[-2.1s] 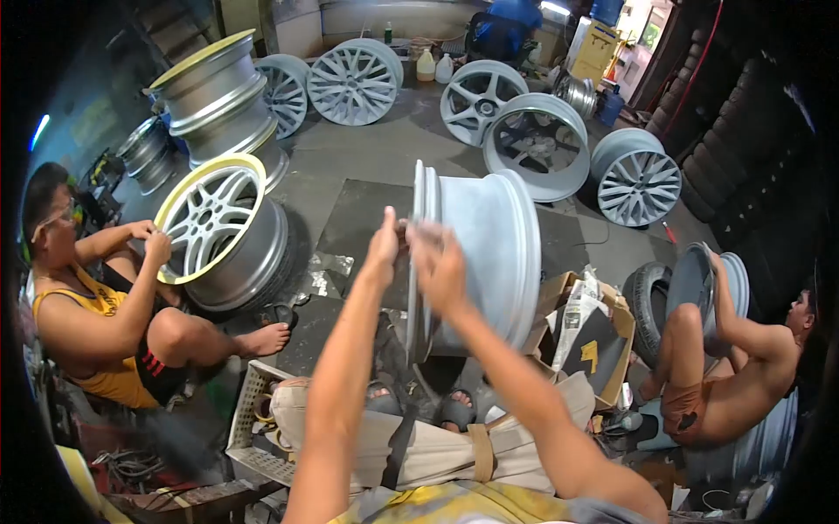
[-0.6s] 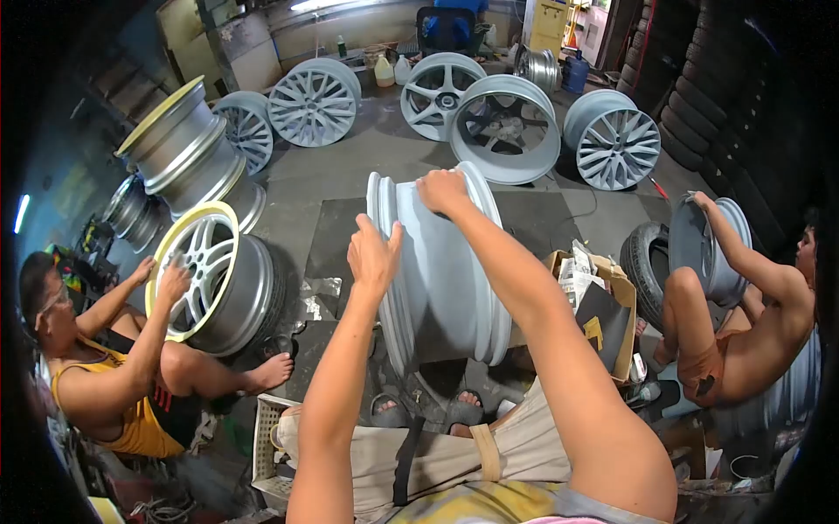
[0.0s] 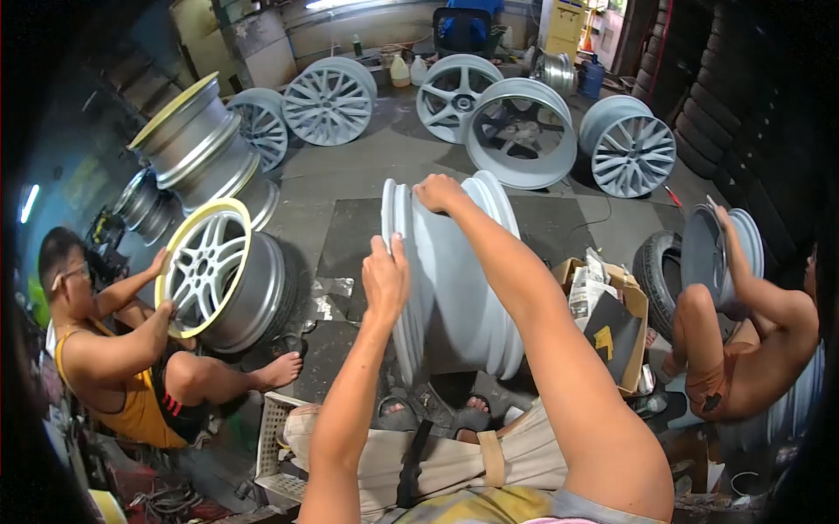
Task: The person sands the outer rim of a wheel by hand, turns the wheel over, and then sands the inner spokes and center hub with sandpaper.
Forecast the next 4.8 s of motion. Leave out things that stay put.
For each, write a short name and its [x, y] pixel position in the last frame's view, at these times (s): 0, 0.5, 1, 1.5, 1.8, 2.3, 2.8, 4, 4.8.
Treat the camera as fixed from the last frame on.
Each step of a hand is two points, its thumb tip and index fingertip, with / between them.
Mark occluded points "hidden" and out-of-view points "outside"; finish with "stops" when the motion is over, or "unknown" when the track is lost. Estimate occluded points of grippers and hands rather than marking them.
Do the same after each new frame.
gray primed alloy wheel: [451, 275] [455, 267] [454, 274] [451, 270] [464, 290] [465, 305] [456, 273] [449, 281] [452, 265]
small gray sandpaper piece: [418, 191] hidden hidden hidden [472, 192] [469, 200] [484, 196] hidden hidden
left hand: [395, 233]/[386, 250] [414, 217]/[389, 224] [412, 227]/[388, 235] [414, 226]/[390, 232] [416, 295]/[391, 298] [417, 342]/[394, 340] [414, 224]/[389, 232] [417, 247]/[392, 255] [397, 226]/[387, 229]
right hand: [414, 186]/[424, 191] [492, 306]/[485, 281] [473, 199]/[477, 187] [492, 235]/[493, 217] [471, 185]/[483, 184] [463, 202]/[480, 198] [483, 193]/[501, 196] [494, 242]/[493, 227] [455, 344]/[437, 330]

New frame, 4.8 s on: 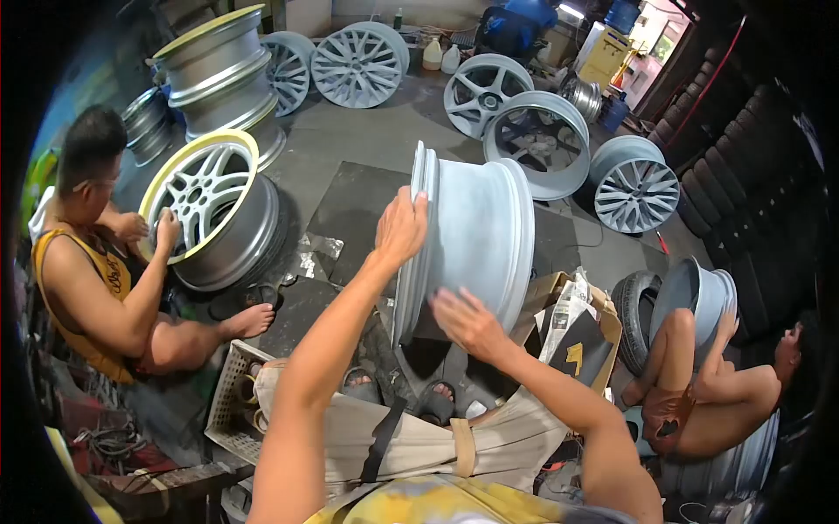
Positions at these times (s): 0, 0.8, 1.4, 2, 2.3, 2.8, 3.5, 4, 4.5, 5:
gray primed alloy wheel: [467, 246] [466, 233] [462, 248] [464, 267] [464, 255] [453, 248] [463, 245] [464, 247] [463, 257] [485, 281]
small gray sandpaper piece: hidden hidden hidden hidden hidden hidden hidden hidden [612, 379] [564, 420]
left hand: [425, 195]/[410, 197] [416, 272]/[390, 275] [407, 313]/[393, 304] [409, 273]/[400, 276] [410, 267]/[403, 269] [409, 262]/[407, 262] [398, 240]/[407, 249] [404, 225]/[394, 221] [403, 235]/[384, 227] [542, 230]/[527, 188]
right hand: [451, 324]/[437, 307] [486, 345]/[488, 330] [487, 327]/[490, 325] [536, 313]/[543, 296] [512, 228]/[516, 211] [504, 225]/[511, 212] [434, 294]/[425, 274] [441, 238]/[445, 223] [615, 385]/[610, 381] [511, 452]/[508, 455]

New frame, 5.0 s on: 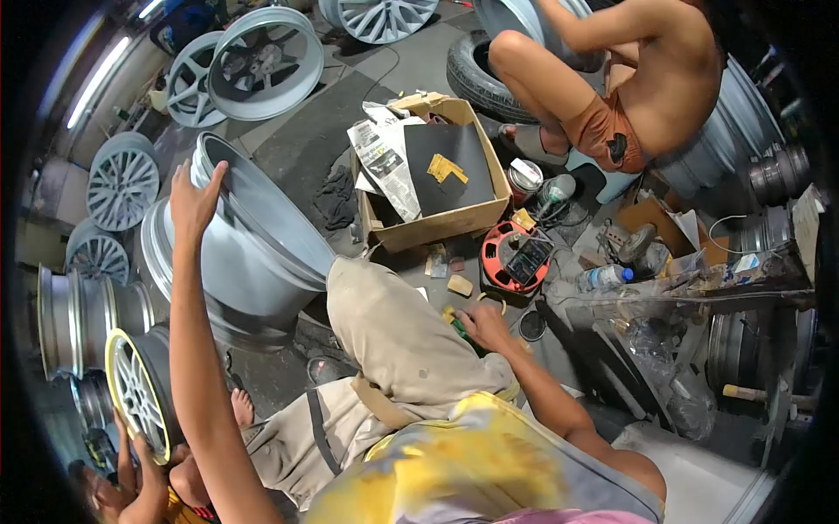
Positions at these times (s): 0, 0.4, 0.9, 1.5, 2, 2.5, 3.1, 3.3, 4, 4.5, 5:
gray primed alloy wheel: [239, 242] [238, 247] [233, 256] [227, 267] [216, 281] [211, 281] [192, 300] [182, 308] [169, 308] [168, 311] [174, 304]
tan sandpaper piece: [460, 284] [460, 284] [460, 284] [451, 274] [426, 260] [390, 239] [286, 247] [292, 293] hidden hidden [282, 332]
left hand: [220, 163]/[187, 155] [224, 193]/[201, 175] [158, 242]/[142, 226] [159, 283]/[142, 258] [175, 281]/[151, 254] [169, 289]/[151, 271] [157, 293]/[141, 278] [162, 304]/[147, 292] stops
right hand: [459, 315]/[464, 317] [427, 282]/[428, 282] [467, 303]/[476, 307] [448, 287]/[455, 290] [415, 306]/[421, 291] [396, 241]/[390, 242] [291, 244]/[286, 242] [299, 291]/[298, 292] [277, 336]/[276, 336] [271, 343]/[269, 343] [287, 337]/[288, 336]

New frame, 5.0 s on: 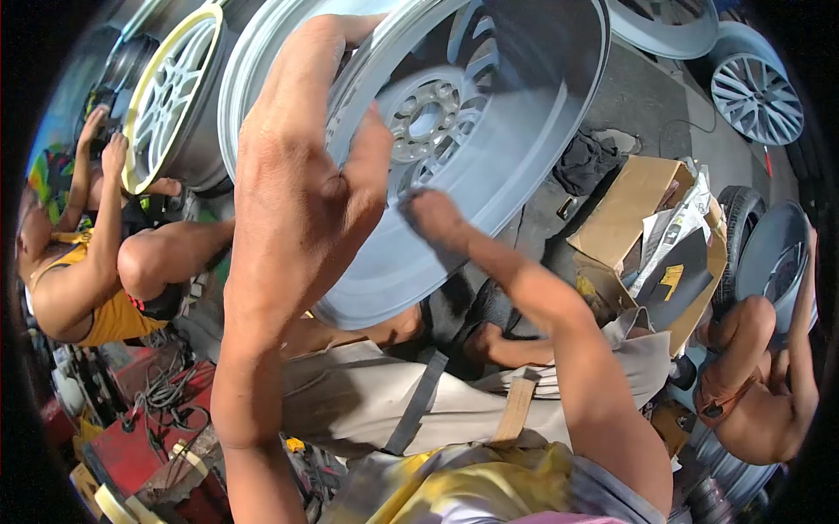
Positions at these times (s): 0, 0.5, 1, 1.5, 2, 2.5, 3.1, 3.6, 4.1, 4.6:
gray primed alloy wheel: [419, 141] [415, 142] [431, 145] [458, 139] [469, 131] [460, 124] [452, 118] [448, 111] [448, 104] [409, 105]
tan sandpaper piece: [408, 203] [420, 196] [400, 202] [376, 211] [348, 221] hidden hidden hidden [475, 29] [499, 30]
left hand: [359, 100]/[363, 36] [368, 110]/[366, 48] [369, 113]/[374, 43] [370, 110]/[368, 34] [371, 120]/[380, 49] [394, 95]/[360, 47] [371, 109]/[361, 47] [357, 101]/[340, 52] [363, 97]/[353, 46] [375, 89]/[363, 34]
right hand: [410, 216]/[409, 214] [419, 209]/[418, 204] [331, 229]/[319, 221] [331, 224]/[319, 213] [353, 229]/[339, 220] [328, 223]/[322, 217] [285, 136]/[286, 113] [357, 49]/[363, 25] [491, 5]/outside [504, 62]/[504, 60]

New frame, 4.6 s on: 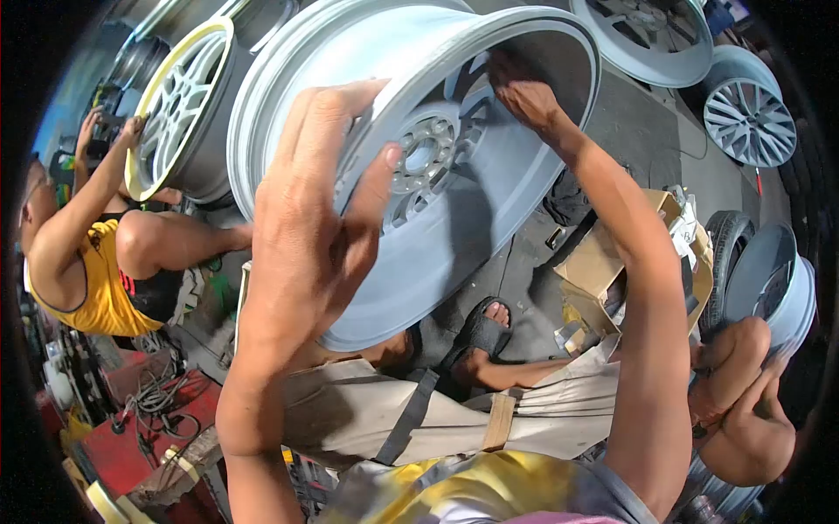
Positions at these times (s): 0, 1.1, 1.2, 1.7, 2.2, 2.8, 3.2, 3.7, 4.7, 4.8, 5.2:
gray primed alloy wheel: [413, 164] [401, 169] [393, 168] [401, 173] [383, 172] [406, 183] [405, 179] [419, 183] stops
tan sandpaper piece: [498, 65] [459, 180] [481, 137] [468, 157] [455, 177] [433, 205] [414, 231] hidden hidden [390, 250] hidden
left hand: [385, 147]/[376, 94] [393, 151]/[392, 96] [388, 149]/[389, 93] [396, 149]/[395, 92] [382, 145]/[377, 92] [392, 151]/[383, 97] [388, 148]/[378, 95] [401, 155]/[385, 101] [401, 149]/[378, 98] [391, 156]/[370, 107] [380, 144]/[369, 99]
right hand: [501, 98]/[501, 95] [464, 188]/[461, 183] [483, 158]/[484, 153] [378, 257]/[377, 250] [458, 191]/[459, 189] [379, 247]/[370, 239] [410, 247]/[413, 231] [361, 265]/[353, 257] [331, 257]/[319, 239] [397, 262]/[381, 252] [361, 280]/[342, 265]

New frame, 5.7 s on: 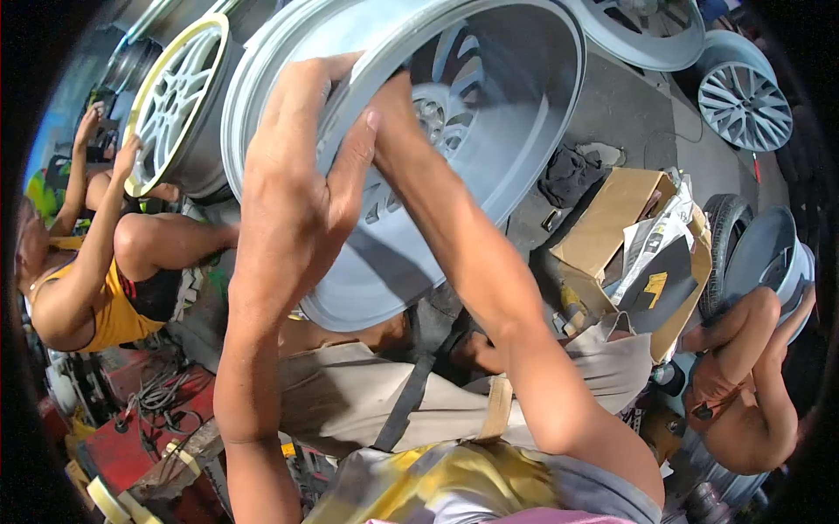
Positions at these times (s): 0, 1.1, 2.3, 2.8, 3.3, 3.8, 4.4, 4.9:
gray primed alloy wheel: [406, 149] [429, 130] [409, 129] [407, 134] [415, 123] [430, 120] [434, 128] [415, 133]
tan sandpaper piece: hidden hidden hidden [480, 103] [458, 58] [453, 82] [456, 116] [448, 142]
left hand: [367, 113]/[350, 74] [369, 128]/[362, 75] [380, 118]/[377, 60] [356, 96]/[348, 38] [372, 113]/[368, 48] [386, 109]/[386, 44] [358, 98]/[359, 45] [322, 95]/[316, 55]
right hand: [323, 70]/[304, 84] [336, 99]/[335, 80] [308, 222]/[296, 202] [492, 109]/[491, 96] [458, 47]/[457, 43] [450, 90]/[451, 87] [472, 115]/[462, 99] [450, 141]/[452, 137]

